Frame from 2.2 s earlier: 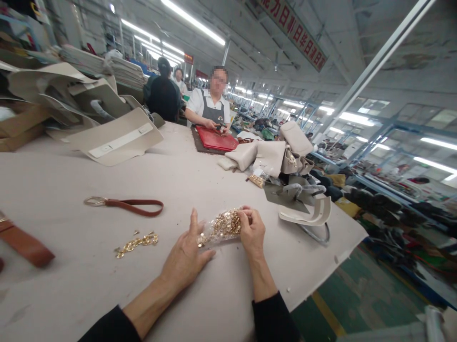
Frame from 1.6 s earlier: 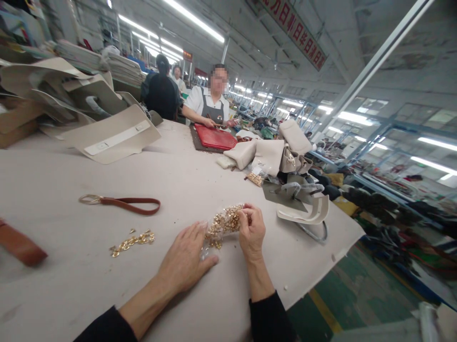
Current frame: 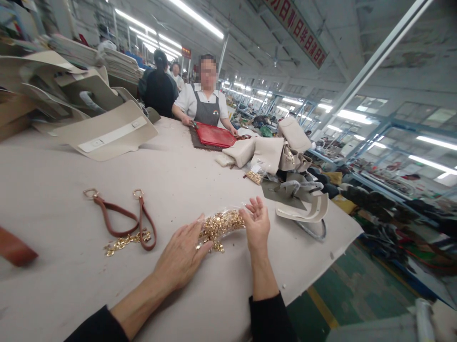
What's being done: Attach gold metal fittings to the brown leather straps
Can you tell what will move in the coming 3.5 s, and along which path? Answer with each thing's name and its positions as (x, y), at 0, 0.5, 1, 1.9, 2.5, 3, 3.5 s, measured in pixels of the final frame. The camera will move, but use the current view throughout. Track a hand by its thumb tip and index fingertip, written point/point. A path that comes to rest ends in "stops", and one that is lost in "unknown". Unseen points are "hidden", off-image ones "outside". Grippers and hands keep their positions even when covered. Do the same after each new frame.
clear plastic bag of gold rivets: (222, 223) (221, 224) (222, 223) (233, 217) (243, 213) (244, 212) (226, 213)
pile of gold rivets: (216, 247) (216, 247) (216, 247) (208, 243) stops
left hand: (208, 241)/(206, 221) (207, 237)/(209, 226) (200, 224)/(207, 223) (211, 254)/(208, 225) (208, 247)/(204, 220) (203, 244)/(201, 219) (208, 243)/(204, 217)
right hand: (242, 209)/(253, 199) (236, 216)/(240, 207) (239, 216)/(243, 209) (245, 210)/(251, 203) (252, 204)/(252, 209) (247, 203)/(244, 208) (238, 205)/(231, 206)

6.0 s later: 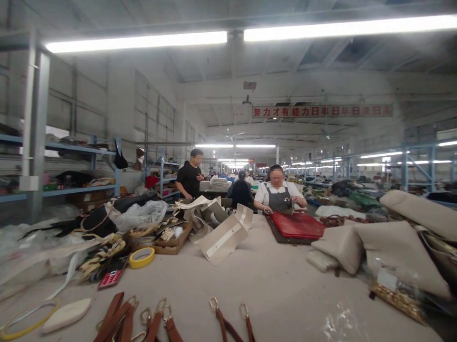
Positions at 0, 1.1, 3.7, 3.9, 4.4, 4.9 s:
clear plastic bag of gold rivets: hidden outside (338, 274) stops
clear plastic bag of gold caps: (395, 294) (395, 294) (388, 288) (386, 289) (388, 292) (340, 309)

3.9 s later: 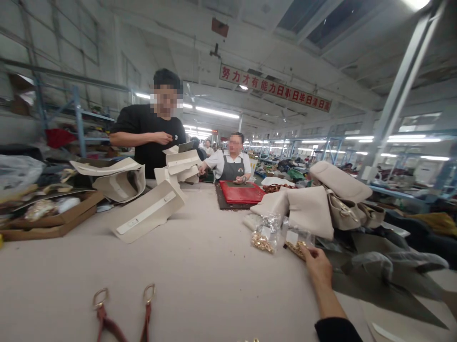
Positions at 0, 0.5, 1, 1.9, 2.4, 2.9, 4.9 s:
clear plastic bag of gold caps: (297, 242) (299, 249) (249, 310) hidden hidden hidden hidden
right hand: (302, 247)/(307, 251) (308, 252)/(314, 258) (270, 293)/(267, 291) outside unknown

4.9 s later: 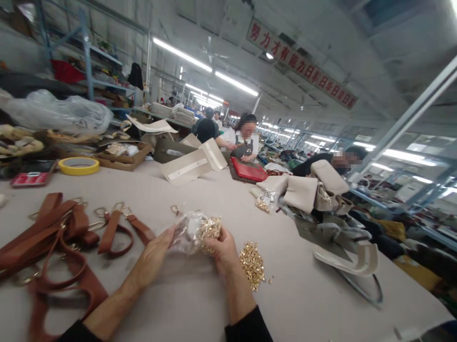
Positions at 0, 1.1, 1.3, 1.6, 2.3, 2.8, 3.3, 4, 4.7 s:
clear plastic bag of gold caps: (196, 233) (204, 238) (202, 237) (201, 237) (204, 234) (204, 236) (205, 235) (207, 233) (208, 233)
left hand: (174, 228)/(182, 224) (187, 270)/(189, 233) (189, 267)/(189, 235) (187, 267)/(187, 228) stops
right hand: (205, 242)/(208, 223) (215, 242)/(220, 219) (213, 242)/(218, 218) (213, 240)/(220, 217) (216, 236)/(226, 216) (216, 237)/(226, 216) (218, 236)/(228, 216) stops

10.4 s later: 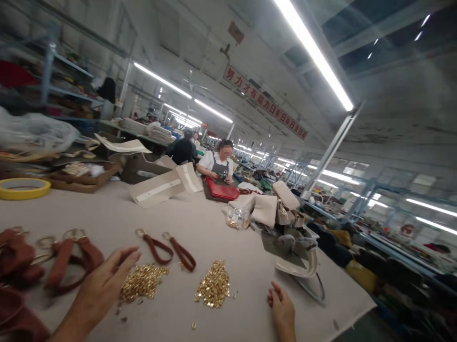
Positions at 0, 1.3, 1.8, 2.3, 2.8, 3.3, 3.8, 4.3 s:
brown leather loop strap with gold clasp: (182, 254) (170, 257) (154, 261) (158, 263) (154, 253) (129, 267) (129, 278) (120, 278)
left hand: (131, 256)/(129, 257) (121, 262)/(121, 261) (129, 253)/(129, 251) (139, 245)/(136, 246) (147, 250)/(151, 257) (140, 247)/(142, 250) (147, 259)/(150, 252) (131, 255)/(141, 252)
right hand: (267, 288)/(267, 286) (180, 272)/(175, 264) (166, 275)/(161, 259) (165, 281)/(159, 264) (161, 269)/(163, 258) (151, 275)/(147, 274) (179, 258)/(175, 259) (152, 300)/(145, 303)

